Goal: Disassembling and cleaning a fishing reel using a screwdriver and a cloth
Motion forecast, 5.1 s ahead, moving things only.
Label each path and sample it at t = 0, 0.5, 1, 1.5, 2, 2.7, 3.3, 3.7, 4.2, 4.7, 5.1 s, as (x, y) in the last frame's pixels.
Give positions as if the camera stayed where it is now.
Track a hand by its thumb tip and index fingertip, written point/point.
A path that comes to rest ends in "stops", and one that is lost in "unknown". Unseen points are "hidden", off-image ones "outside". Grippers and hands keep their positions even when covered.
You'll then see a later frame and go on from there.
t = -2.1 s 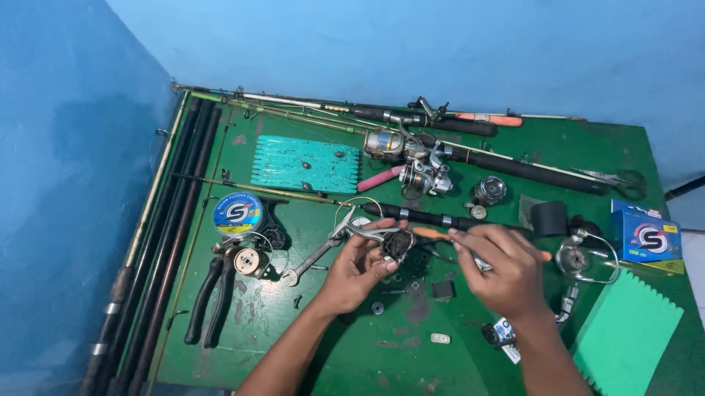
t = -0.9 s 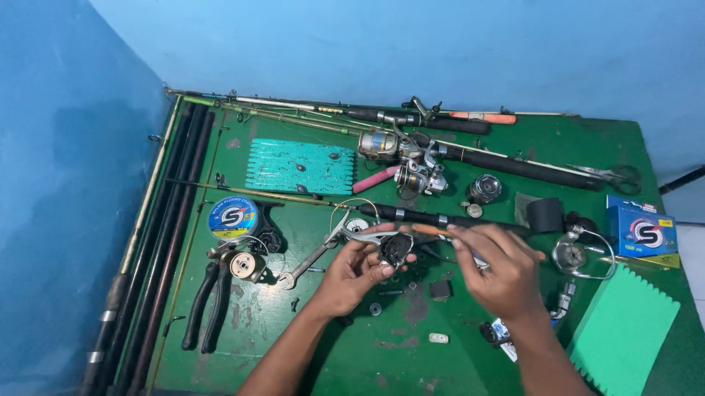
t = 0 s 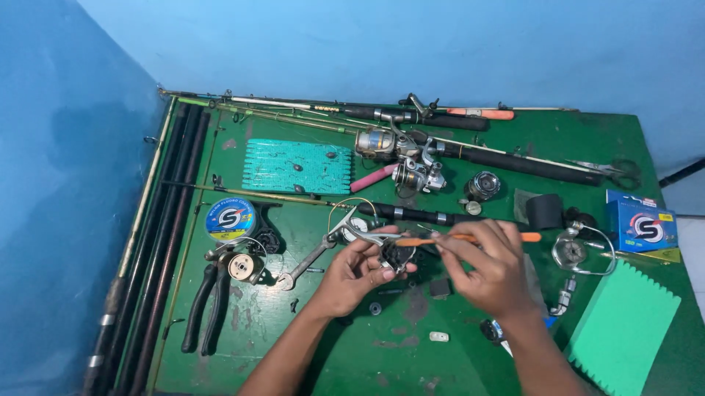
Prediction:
left hand: (392, 274)/(394, 228) (391, 275)/(393, 230) (390, 276)/(394, 232) (388, 272)/(391, 230) (391, 273)/(386, 219) (391, 276)/(389, 233) (398, 272)/(387, 229) (394, 273)/(384, 231) (393, 274)/(385, 228) (388, 271)/(380, 229) (395, 270)/(384, 223)
right hand: (441, 242)/(437, 241) (444, 240)/(440, 238) (443, 241)/(439, 240) (442, 242)/(437, 240) (457, 237)/(446, 232) (447, 253)/(429, 240) (451, 240)/(435, 244) (445, 239)/(433, 239) (440, 243)/(430, 244) (434, 247)/(424, 247) (442, 244)/(436, 243)

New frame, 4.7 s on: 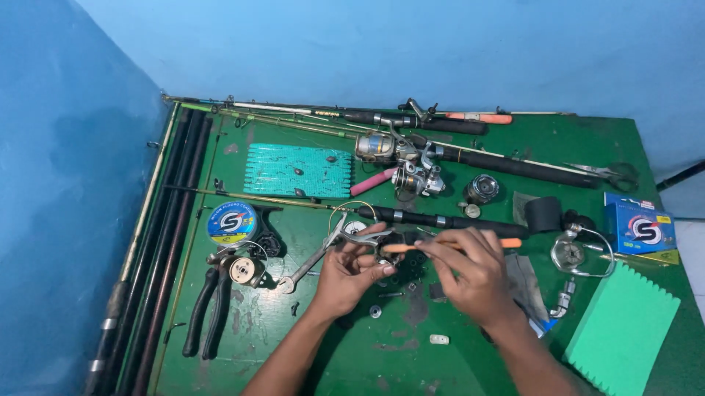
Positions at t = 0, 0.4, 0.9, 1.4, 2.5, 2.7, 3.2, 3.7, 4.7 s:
orange toothbrush: (449, 245) (457, 244) (461, 240) (468, 235) (466, 240) (456, 241) (472, 237) (468, 247) (477, 247)
left hand: (386, 272)/(377, 231) (392, 271)/(381, 224) (392, 268)/(383, 225) (390, 268)/(384, 231) (391, 274)/(385, 228) (386, 273)/(380, 229) (391, 278)/(380, 234) (396, 281)/(387, 238) (403, 281)/(389, 237)
right hand: (430, 247)/(420, 247) (437, 244)/(431, 243) (445, 237)/(437, 235) (445, 235)/(440, 233) (445, 241)/(442, 238) (432, 241)/(426, 241) (456, 233)/(448, 231) (425, 243)/(437, 247) (431, 243)/(444, 248)

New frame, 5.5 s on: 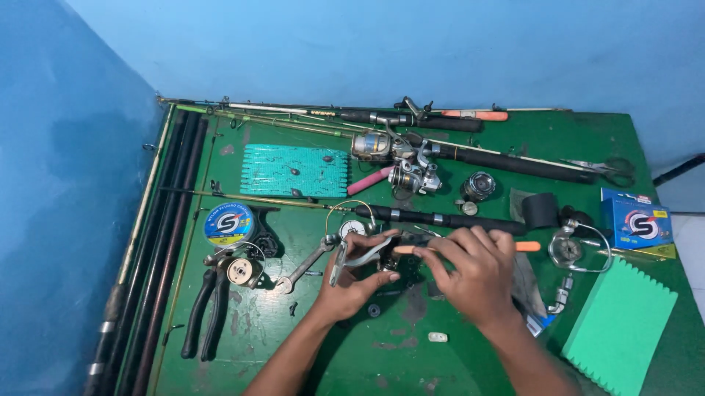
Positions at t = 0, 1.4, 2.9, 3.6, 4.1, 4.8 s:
silver fishing reel body: (380, 253) (390, 250) (375, 243) (370, 240) (369, 240) (382, 250)
orange toothbrush: (465, 249) (472, 233) (462, 244) (432, 253) (433, 253) (456, 239)
left hand: (402, 277)/(386, 243) (388, 275)/(385, 228) (384, 270)/(353, 246) (383, 263)/(355, 235) (375, 266)/(349, 237) (386, 276)/(370, 236)
right hand: (417, 247)/(433, 250) (447, 231)/(454, 230) (437, 245)/(441, 238) (413, 254)/(411, 250) (423, 251)/(419, 250) (434, 242)/(432, 239)

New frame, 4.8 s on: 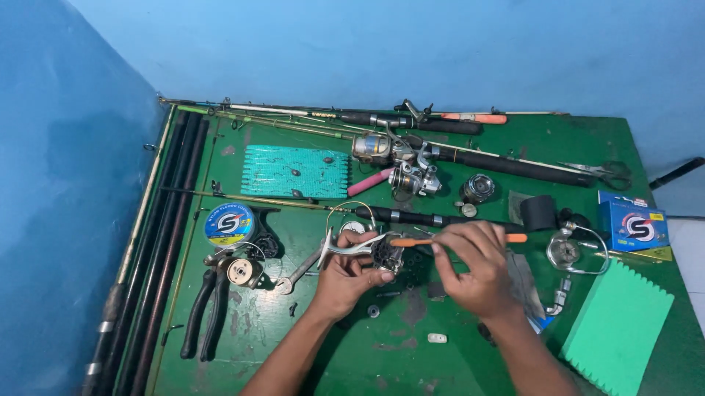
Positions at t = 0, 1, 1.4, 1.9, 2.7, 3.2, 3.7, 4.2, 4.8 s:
silver fishing reel body: (382, 251) (397, 261) (397, 256) (396, 257) (388, 260) (373, 260) (368, 262) (360, 258) (369, 256)
orange toothbrush: (456, 240) (444, 247) (456, 242) (454, 247) (437, 246) (425, 250) (417, 262) (426, 256) (452, 248)
left hand: (386, 276)/(370, 237) (389, 284)/(390, 253) (393, 282)/(393, 247) (391, 283)/(390, 232) (384, 266)/(390, 230) (389, 275)/(385, 242) (388, 271)/(375, 236) (379, 265)/(362, 240) (407, 286)/(378, 236)
right hand: (434, 242)/(433, 239) (428, 249)/(426, 248) (444, 240)/(437, 238) (435, 250)/(433, 241) (438, 246)/(430, 239) (428, 258)/(416, 246) (416, 271)/(405, 257) (424, 263)/(416, 250) (434, 247)/(434, 243)

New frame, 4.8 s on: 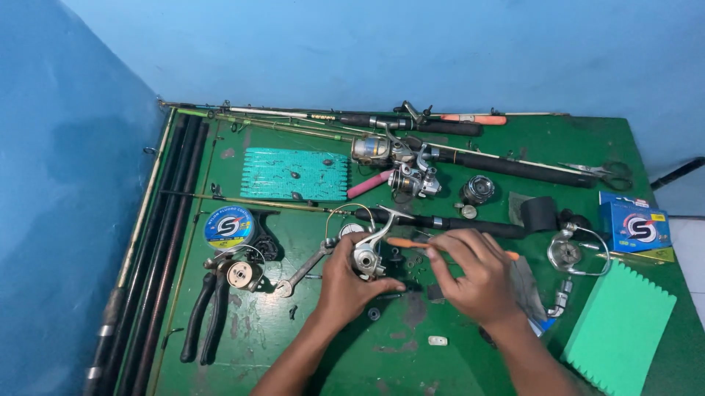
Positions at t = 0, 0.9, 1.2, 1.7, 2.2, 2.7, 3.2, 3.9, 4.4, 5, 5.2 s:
silver fishing reel body: (367, 257) (382, 259) (372, 254) (373, 254) (372, 252) (384, 258) (384, 262) stops
orange toothbrush: (449, 249) (423, 261) (480, 238) (411, 273) (453, 240) (443, 247) (457, 251) (456, 252) (472, 243) (436, 264) (438, 266)
left hand: (405, 287)/(376, 237) (407, 276)/(399, 247) (390, 265)/(385, 239) (387, 270)/(385, 245) (398, 277)/(379, 234) (401, 281)/(395, 245) (401, 284)/(387, 242) (406, 294)/(396, 249) (404, 291)/(395, 247) stops
right hand: (432, 247)/(432, 244) (393, 265)/(412, 261) (454, 231)/(470, 231) (394, 272)/(397, 262) (443, 242)/(447, 233) (427, 250)/(428, 244) (430, 257)/(445, 254) (428, 262)/(441, 258) (437, 250)/(454, 249) (407, 265)/(414, 264) (406, 267)/(415, 268)

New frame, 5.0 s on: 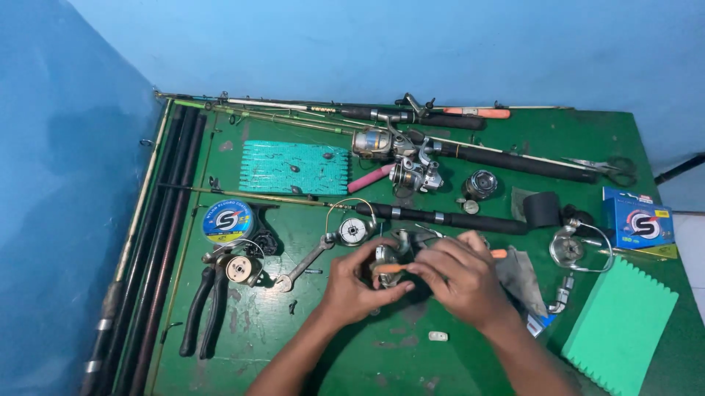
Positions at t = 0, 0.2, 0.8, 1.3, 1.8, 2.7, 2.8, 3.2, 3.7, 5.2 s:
silver fishing reel body: (387, 262) (386, 263) (383, 264) (378, 265) (370, 271) (370, 260) (366, 256) (360, 249) stops
orange toothbrush: (438, 262) (440, 264) (472, 252) (466, 245) (416, 313) (452, 258) (440, 267) (438, 249) (404, 283) (428, 261)
left hand: (406, 288)/(392, 247) (405, 286)/(392, 247) (402, 288)/(391, 249) (401, 290)/(388, 251) (394, 288)/(370, 254) (383, 287)/(385, 236) (377, 283)/(382, 236) (372, 267)/(370, 233) (337, 262)/(364, 234) (341, 260)/(363, 227)
right hand: (409, 262)/(415, 261) (408, 265)/(417, 266) (437, 249)/(445, 252) (451, 242)/(452, 239) (386, 296)/(384, 284) (418, 261)/(416, 236) (408, 273)/(403, 249) (447, 260)/(425, 240) (403, 291)/(387, 264) (427, 268)/(424, 249)

